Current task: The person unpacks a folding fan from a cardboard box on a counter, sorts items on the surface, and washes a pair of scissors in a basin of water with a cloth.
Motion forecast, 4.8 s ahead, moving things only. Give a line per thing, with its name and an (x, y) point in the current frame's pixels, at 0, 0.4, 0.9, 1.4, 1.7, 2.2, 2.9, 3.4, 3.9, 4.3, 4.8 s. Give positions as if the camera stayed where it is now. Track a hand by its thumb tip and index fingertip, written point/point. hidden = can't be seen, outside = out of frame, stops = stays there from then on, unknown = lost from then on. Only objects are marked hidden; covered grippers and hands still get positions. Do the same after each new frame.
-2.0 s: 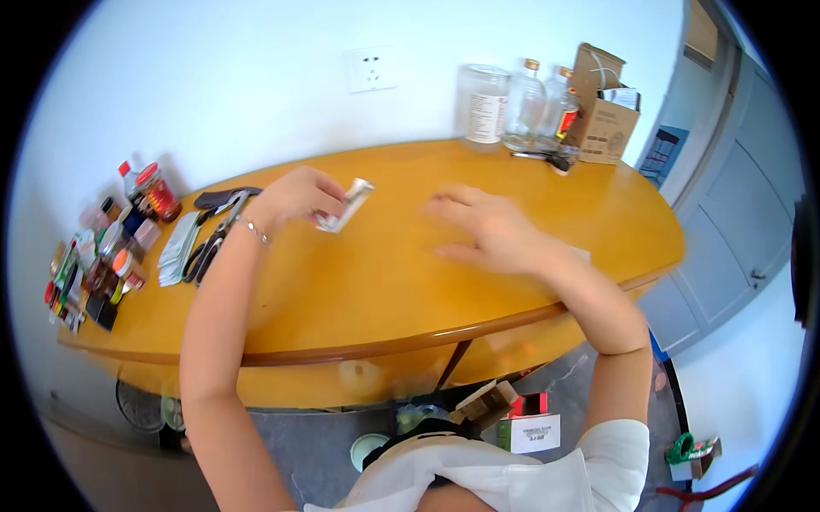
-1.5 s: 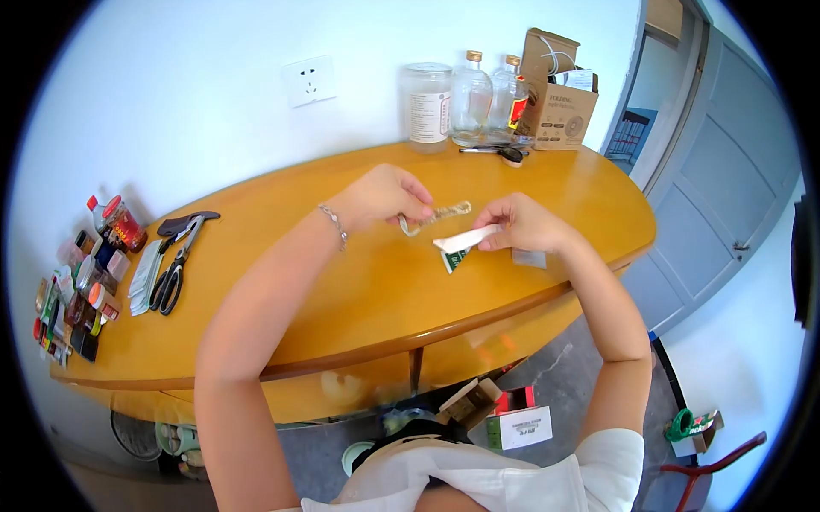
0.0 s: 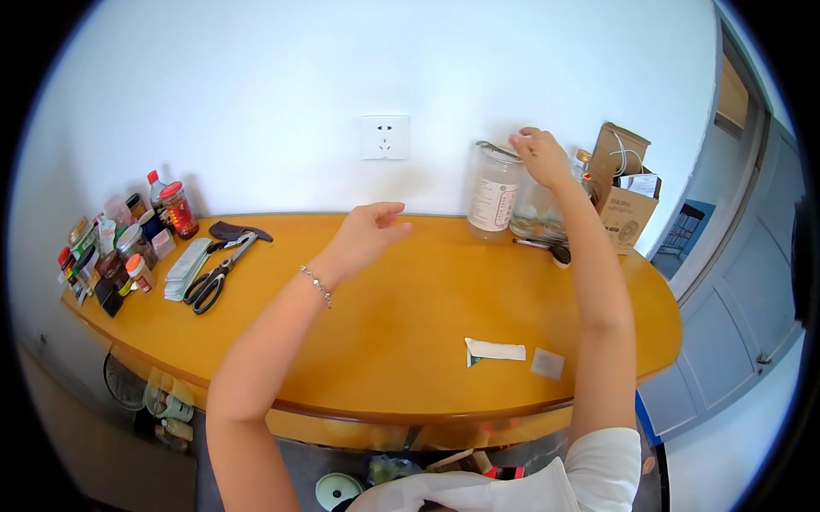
dark brown comb: (240, 232) (240, 232) (240, 232) (240, 232) (240, 232) (234, 231) (247, 215) (415, 235) (525, 261) (518, 256) (518, 256)
left hand: (407, 230)/(399, 212) (309, 308)/(301, 276) (262, 334)/(254, 309) (265, 341)/(258, 321) (257, 335)/(252, 335) (252, 332)/(248, 340) (260, 334)/(251, 339) stops
right hand: (514, 139)/(518, 145) (426, 223)/(424, 203) (305, 379)/(298, 357) (288, 392)/(285, 370) (267, 309)/(276, 302) (257, 243)/(261, 238) (268, 222)/(269, 223) (479, 245)/(474, 240) (576, 277)/(571, 270) (558, 267)/(565, 264) (553, 255)/(564, 245)

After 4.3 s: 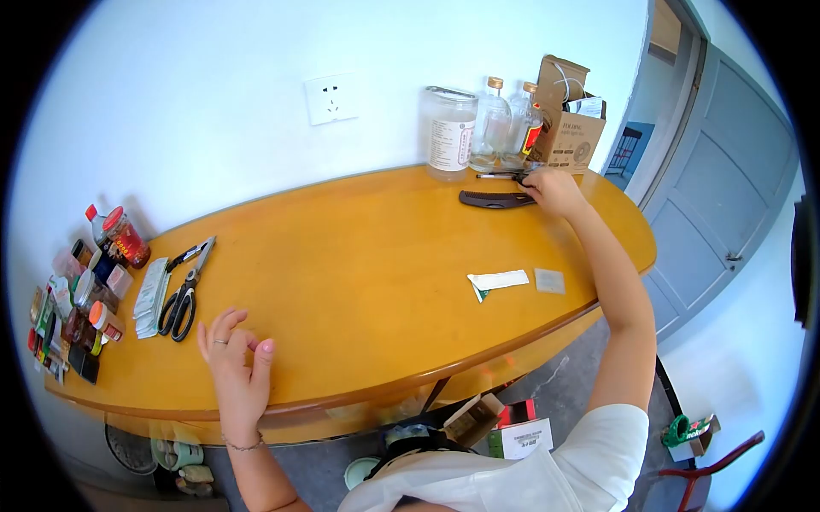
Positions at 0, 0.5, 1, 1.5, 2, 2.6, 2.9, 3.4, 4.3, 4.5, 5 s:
black-handled kitchen scissors: (187, 288) (187, 288) (187, 288) (187, 288) (187, 288) (187, 288) (187, 299) (221, 307) (454, 443) (494, 495) (581, 480)
left hand: (268, 341)/(253, 350) (262, 339)/(250, 349) (267, 343)/(250, 350) (266, 341)/(249, 351) (273, 347)/(258, 345) (157, 354)/(153, 344) (135, 343)/(131, 333) (150, 352)/(146, 337) (437, 481)/(447, 465) outside (588, 476)/(590, 478)
right hand: (530, 192)/(535, 189) (519, 183)/(528, 172) (518, 206)/(519, 184) (515, 187)/(518, 169) (481, 175)/(484, 167) (195, 321)/(201, 315) (168, 311)/(180, 296) (222, 333)/(221, 303) (442, 490)/(466, 479) outside (610, 504)/(616, 497)

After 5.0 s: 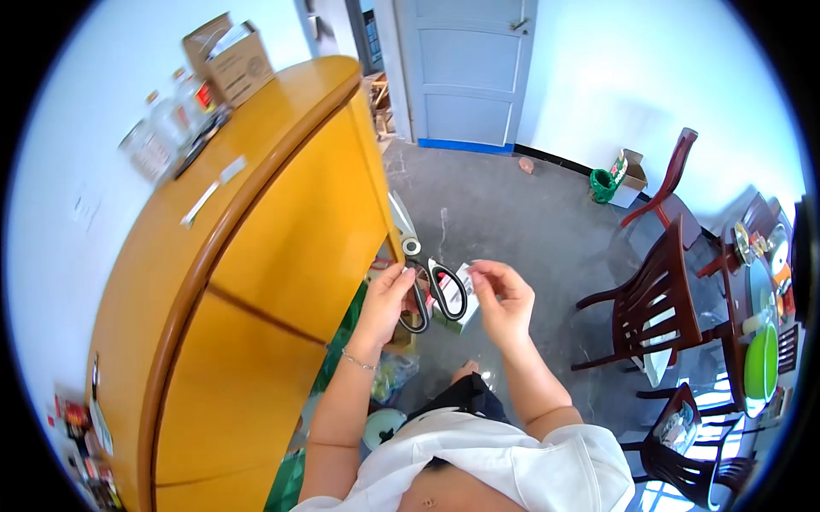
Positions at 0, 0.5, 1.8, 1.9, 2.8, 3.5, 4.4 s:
black-handled kitchen scissors: (424, 279) (571, 198) (747, 371) (751, 385) (761, 386) (771, 345) (772, 364)
grey dishcloth: hidden hidden hidden hidden hidden (768, 386) (697, 424)
left hand: (411, 269)/(424, 269) (559, 190)/(574, 199) (753, 361)/(751, 374) (759, 375)/(756, 386) (764, 376)/(760, 386) (772, 348)/(771, 349) (774, 362)/(772, 366)
right hand: (476, 276)/(474, 264) (594, 219)/(585, 213) (740, 408)/(739, 400) (740, 421)/(737, 411) (769, 392)/(766, 390) unknown

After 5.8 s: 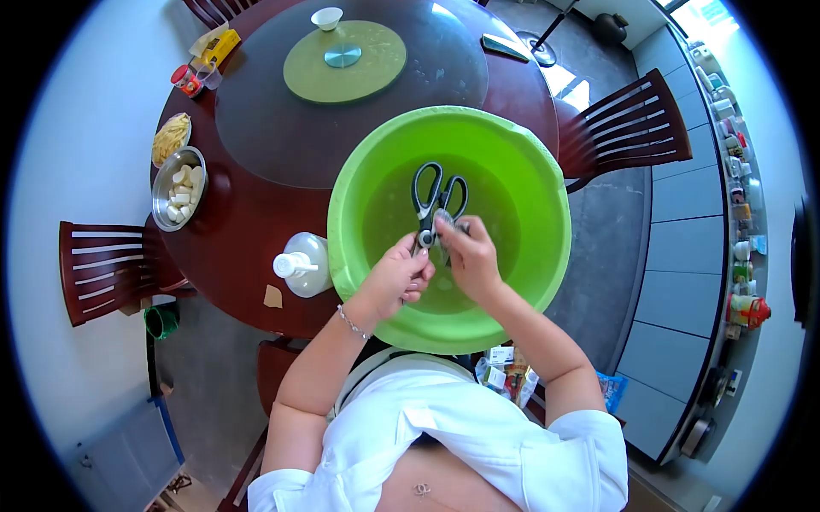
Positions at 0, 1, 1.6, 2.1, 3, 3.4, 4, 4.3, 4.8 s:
black-handled kitchen scissors: (429, 228) (411, 233) (410, 226) stops
grey dishcloth: (447, 229) (468, 209) (455, 226) (435, 234) (437, 223) (433, 231) (428, 237) (419, 242) (431, 241)
left hand: (427, 254)/(432, 243) (408, 253)/(412, 251) (407, 247)/(410, 246) (411, 251)/(417, 246) (409, 249)/(415, 245) (409, 249)/(418, 243) (407, 250)/(419, 240) (403, 246)/(415, 239) (400, 245)/(410, 242)
right hand: (449, 247)/(437, 227) (468, 230)/(457, 213) (457, 234)/(448, 218) (442, 255)/(426, 227) (436, 254)/(424, 224) (436, 254)/(423, 223) (432, 260)/(416, 229) (425, 265)/(408, 235) (432, 264)/(410, 234)

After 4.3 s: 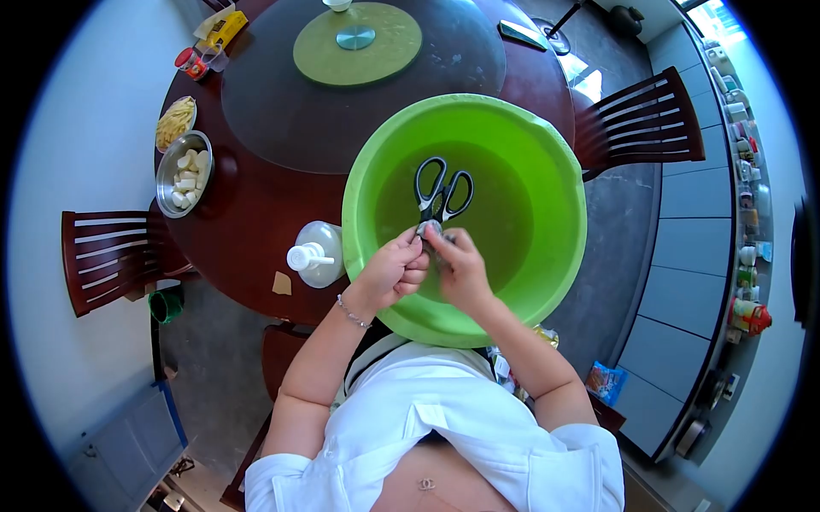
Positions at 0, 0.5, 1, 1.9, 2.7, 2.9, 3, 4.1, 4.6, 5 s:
black-handled kitchen scissors: (429, 220) (429, 217) (431, 222) (413, 242) (414, 244) (416, 243) (416, 241) (418, 250) (454, 245) (461, 251)
grey dishcloth: (436, 234) (448, 234) (484, 249) (455, 213) (346, 246) (349, 247) (349, 244) (382, 231) (480, 229) (471, 224)
left hand: (421, 239)/(434, 232) (418, 238)/(429, 234) (420, 240)/(433, 235) (428, 261)/(422, 261) (433, 260)/(425, 251) (433, 259)/(425, 253) (433, 260)/(426, 250) (435, 261)/(426, 259) (445, 270)/(457, 258) (455, 276)/(464, 258)
right hand: (442, 258)/(426, 228) (449, 257)/(429, 227) (487, 227)/(490, 196) (440, 209)/(444, 194) (292, 240)/(316, 266) (288, 252)/(321, 266) (287, 255)/(322, 263) (336, 205)/(359, 234) (478, 229)/(480, 215) (468, 236)/(471, 219)

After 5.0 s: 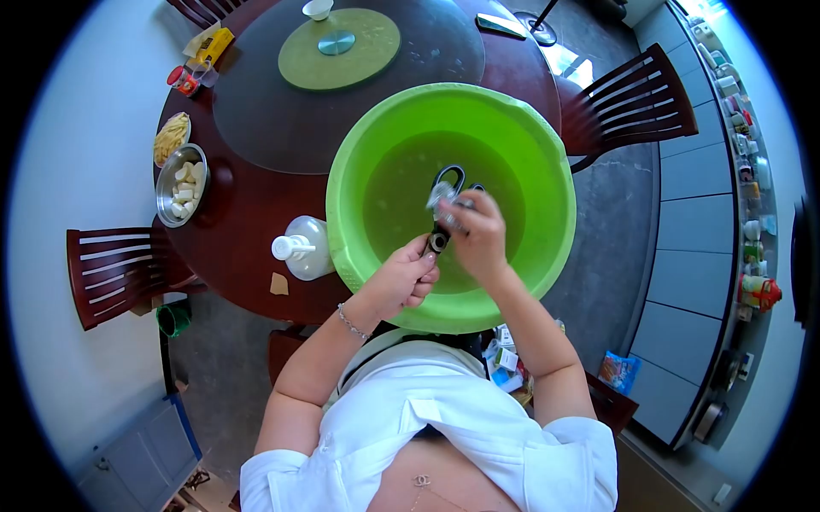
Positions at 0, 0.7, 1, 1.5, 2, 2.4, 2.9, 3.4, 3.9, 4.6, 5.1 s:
black-handled kitchen scissors: (441, 232) (424, 230) (429, 236) (451, 269) (448, 204) (434, 208) (433, 217) (443, 220) (439, 218) (449, 219) (448, 224)
grey dishcloth: (448, 204) (431, 202) (480, 194) (483, 230) (486, 259) (487, 260) (468, 245) (472, 250) (468, 250) (478, 251) (485, 269)
left hand: (436, 256)/(445, 239) (418, 254)/(430, 239) (414, 263)/(430, 251) (421, 265)/(444, 274) (459, 249)/(448, 202) (441, 256)/(433, 206) (442, 258)/(433, 215) (449, 260)/(442, 217) (444, 259)/(437, 216) (450, 260)/(444, 215) (446, 261)/(451, 224)
right hand: (447, 216)/(448, 198) (433, 221)/(430, 205) (475, 193)/(470, 180) (476, 243)/(454, 231) (483, 215)/(473, 209) (491, 214)/(474, 215) (449, 224)/(442, 220) (457, 215)/(449, 225) (452, 223)/(448, 230) (458, 216)/(452, 225) (463, 235)/(459, 242)

